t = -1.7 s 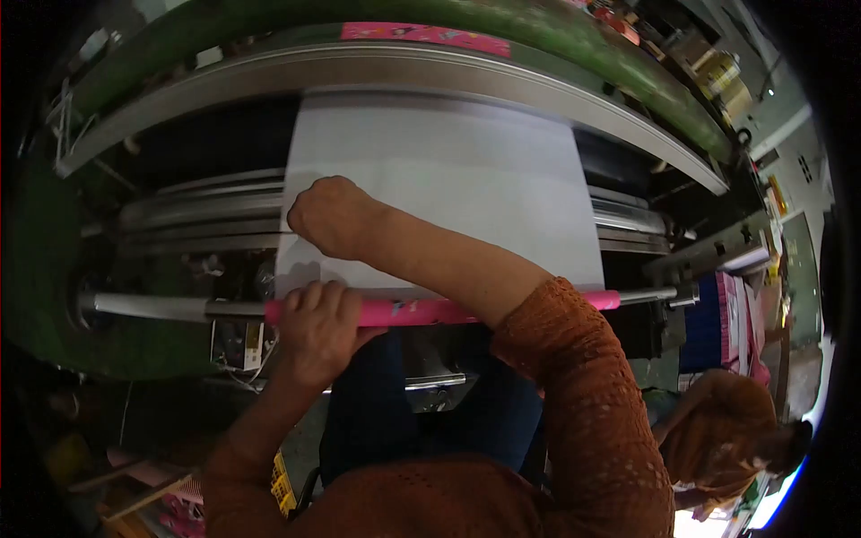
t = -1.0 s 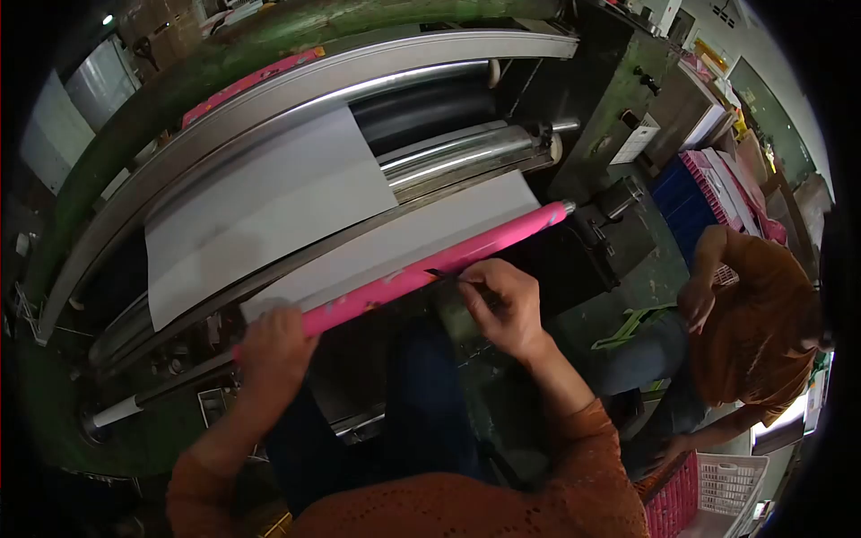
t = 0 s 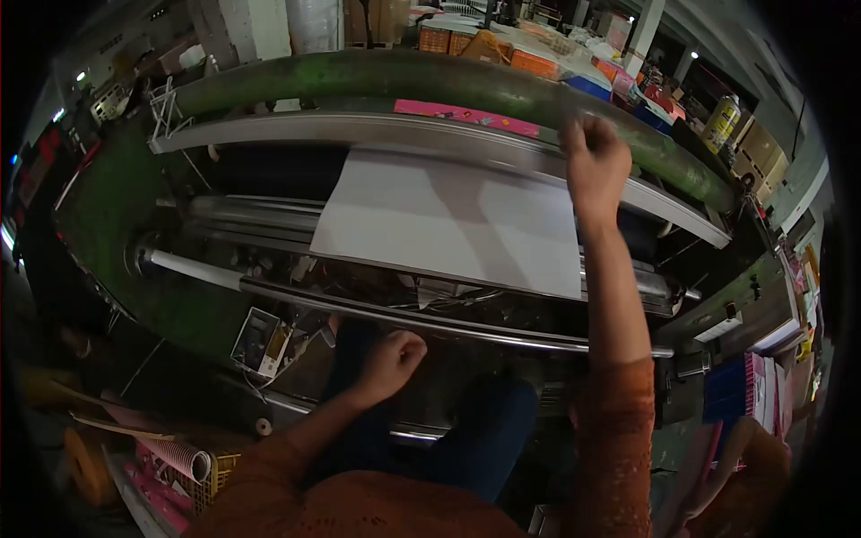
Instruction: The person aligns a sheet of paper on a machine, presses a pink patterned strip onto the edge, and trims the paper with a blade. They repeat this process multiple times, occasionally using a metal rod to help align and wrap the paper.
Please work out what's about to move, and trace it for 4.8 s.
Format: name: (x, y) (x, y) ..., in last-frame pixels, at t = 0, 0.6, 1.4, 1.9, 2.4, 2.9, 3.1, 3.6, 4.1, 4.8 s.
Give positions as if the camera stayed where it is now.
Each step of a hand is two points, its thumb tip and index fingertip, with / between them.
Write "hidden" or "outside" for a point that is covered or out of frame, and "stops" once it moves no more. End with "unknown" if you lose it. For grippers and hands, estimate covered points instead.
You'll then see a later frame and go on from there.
small metal blade: (570, 108) (559, 91) (559, 91) (559, 91) (559, 91) (559, 91) (559, 91) (559, 91) (559, 91) (373, 312)
white-backed paper sheet: (451, 222) (450, 240) (442, 244) (445, 231) (446, 240) (447, 249) (444, 249) (444, 246) (439, 238) (451, 236)
pink patterned paper roll: hidden hidden hidden (433, 316) (435, 327) (433, 340) (436, 337) (440, 334) (439, 328) (437, 323)
long metal winding rod: (410, 320) (410, 320) (410, 320) (410, 320) (391, 323) (405, 335) (408, 331) (425, 331) (417, 324) (398, 316)
left hand: (425, 352)/(422, 346) (334, 295)/(339, 291) (302, 309)/(314, 312) (408, 333)/(407, 303) (419, 314)/(403, 302) (409, 286)/(404, 283) (420, 299)/(420, 276) (441, 309)/(444, 273) (415, 376)/(420, 354) (383, 360)/(389, 358)
right hand: (574, 124)/(576, 134) (562, 340)/(555, 331) (556, 347)/(560, 339) (523, 315)/(529, 302) (466, 312)/(476, 315) (467, 296)/(476, 301) (475, 266)/(485, 256) (475, 268)/(494, 242) (472, 237)/(494, 215) (400, 317)/(404, 313)

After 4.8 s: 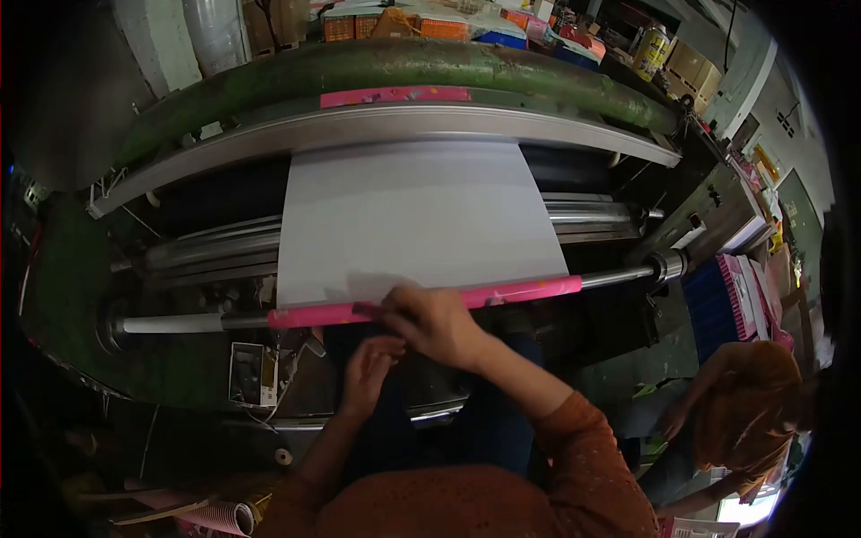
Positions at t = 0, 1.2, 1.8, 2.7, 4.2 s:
small metal blade: (369, 311) hidden (276, 255) hidden (517, 57)
pink patterned paper roll: (428, 303) (428, 303) (401, 308) (437, 314) hidden
long metal winding rod: (390, 308) (390, 308) (332, 315) (406, 330) (388, 308)
left hand: (387, 354)/(392, 351) (402, 368)/(394, 361) (377, 342)/(360, 316) (349, 330)/(345, 303) (427, 331)/(424, 327)
right hand: (397, 307)/(399, 302) (470, 381)/(469, 375) (305, 251)/(305, 248) (482, 242)/(487, 240) (522, 72)/(518, 78)

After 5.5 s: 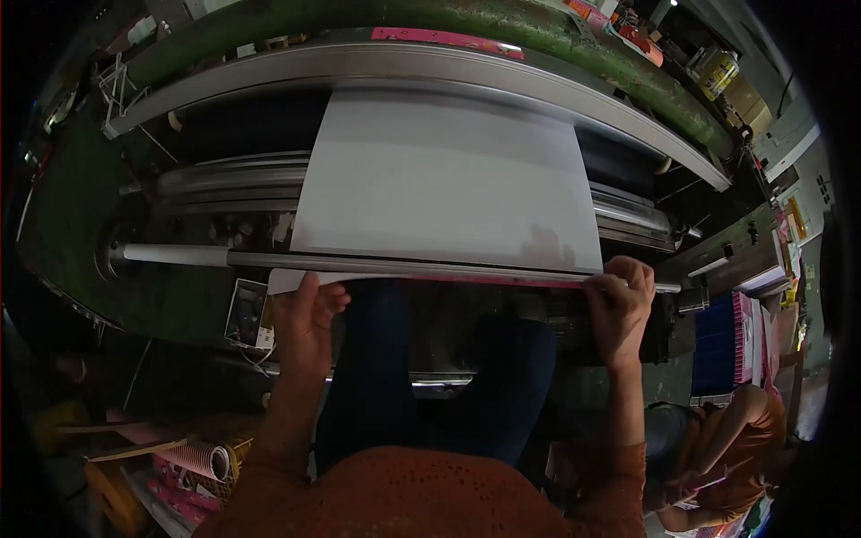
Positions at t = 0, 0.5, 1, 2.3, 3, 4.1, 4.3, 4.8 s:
pink patterned paper roll: hidden (451, 260) (453, 267) (467, 278) (449, 266) stops
long metal winding rod: (404, 268) (404, 268) (402, 277) (426, 284) (405, 260) stops
left hand: (313, 280)/(324, 278) (444, 279)/(437, 252) (455, 256)/(429, 258) (479, 275)/(469, 227) (420, 360)/(419, 345) (518, 523)/(582, 470) (440, 339)/(439, 328) (413, 343)/(407, 339)
right hand: (589, 289)/(595, 281) (535, 260)/(542, 247) (488, 254)/(501, 257) (498, 191)/(517, 162) (586, 58)/(597, 71) (471, 353)/(468, 343) (470, 357)/(471, 348) (461, 340)/(461, 334)

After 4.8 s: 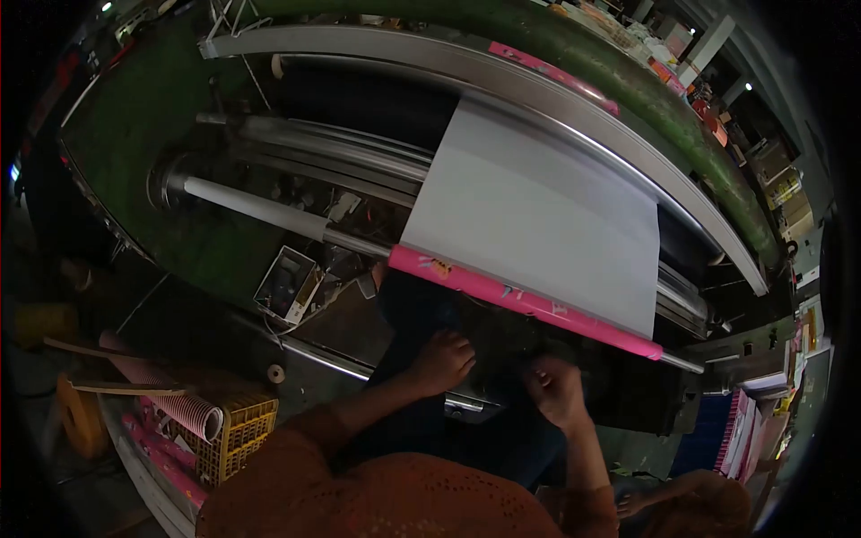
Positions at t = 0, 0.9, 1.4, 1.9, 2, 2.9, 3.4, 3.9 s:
pink patterned paper roll: (530, 303) (519, 311) (514, 319) (544, 314) (546, 311) (558, 324) (552, 314) (555, 305)
long metal winding rod: (464, 280) (456, 296) (479, 316) (516, 304) (517, 300) (481, 282) (476, 277) (451, 266)
left hand: (470, 365)/(466, 360) (477, 304)/(471, 277) (455, 301)/(469, 272) (462, 294)/(487, 276) (467, 295)/(492, 278) (495, 314)/(492, 287) (490, 317)/(486, 280) (365, 261)/(362, 225)
right hand: (526, 375)/(527, 370) (435, 198)/(437, 194) (549, 249)/(550, 250) (663, 368)/(670, 366) (649, 368)/(656, 366) (684, 171)/(674, 183) (527, 335)/(551, 295) (527, 320)/(542, 299)

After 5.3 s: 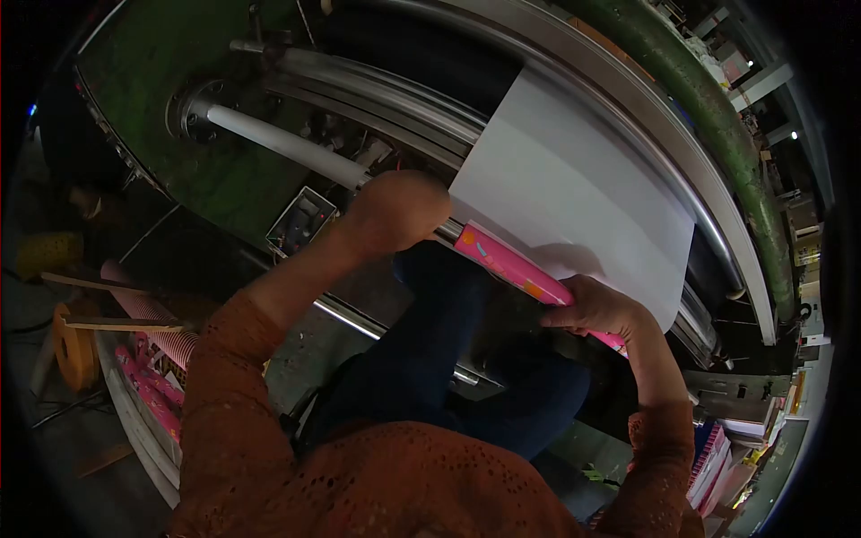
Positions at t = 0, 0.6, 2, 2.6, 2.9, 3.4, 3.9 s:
white-backed paper sheet: (579, 195) (579, 195) (579, 195) (579, 195) (579, 195) (573, 202) (560, 220)
pink patterned paper roll: (572, 299) (608, 327) (680, 392) (702, 433) (692, 457) hidden hidden
white sleeve tube: (289, 145) (296, 145) (623, 345) (590, 318) (358, 179) (335, 166) (335, 166)
long metal winding rod: (478, 246) (489, 252) (593, 334) (638, 353) (579, 310) (538, 281) (538, 281)
left hand: (429, 230)/(423, 215) (425, 219)/(427, 206) (645, 370)/(649, 364) (608, 347)/(626, 335) (418, 231)/(445, 206) (448, 243)/(428, 214) (423, 263)/(424, 267)
right hand: (543, 325)/(552, 321) (581, 343)/(586, 333) (675, 401)/(681, 392) (694, 432)/(700, 424) (696, 454)/(707, 453) (653, 472)/(675, 456) (632, 360)/(627, 358)

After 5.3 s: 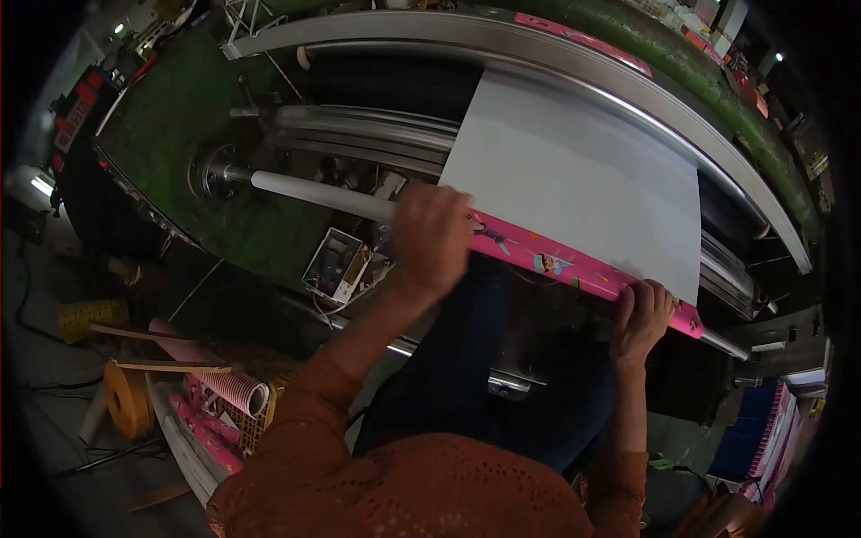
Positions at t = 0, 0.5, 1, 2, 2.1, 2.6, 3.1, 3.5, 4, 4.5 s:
small metal blade: hidden hidden hidden hidden hidden hidden (745, 88) (739, 86) (566, 314) hidden
white-backed paper sheet: (581, 182) (576, 181) (580, 190) (599, 194) (603, 193) (607, 192) (619, 196) (593, 185) stops
pink patterned paper roll: (572, 269) (573, 271) (573, 274) (588, 281) (589, 282) (595, 286) (600, 286) (575, 276) stops
long metal winding rod: (518, 246) (524, 252) (540, 267) (571, 279) (572, 281) (580, 284) (581, 282) (541, 263) stops
left hand: (470, 221)/(467, 205) (547, 284)/(554, 258) (578, 262)/(553, 257) (604, 262)/(590, 261) (609, 257)/(596, 254) (583, 235)/(587, 199) (605, 240)/(613, 205) (497, 334)/(497, 315) (549, 308)/(553, 304) (509, 324)/(505, 310)
right hand: (627, 288)/(634, 283) (625, 287)/(633, 284) (621, 280)/(630, 282) (613, 269)/(621, 280) (613, 266)/(622, 273) (637, 243)/(652, 218) (645, 280)/(665, 258) (738, 120)/(738, 135) (560, 327)/(561, 320) (581, 369)/(584, 367)

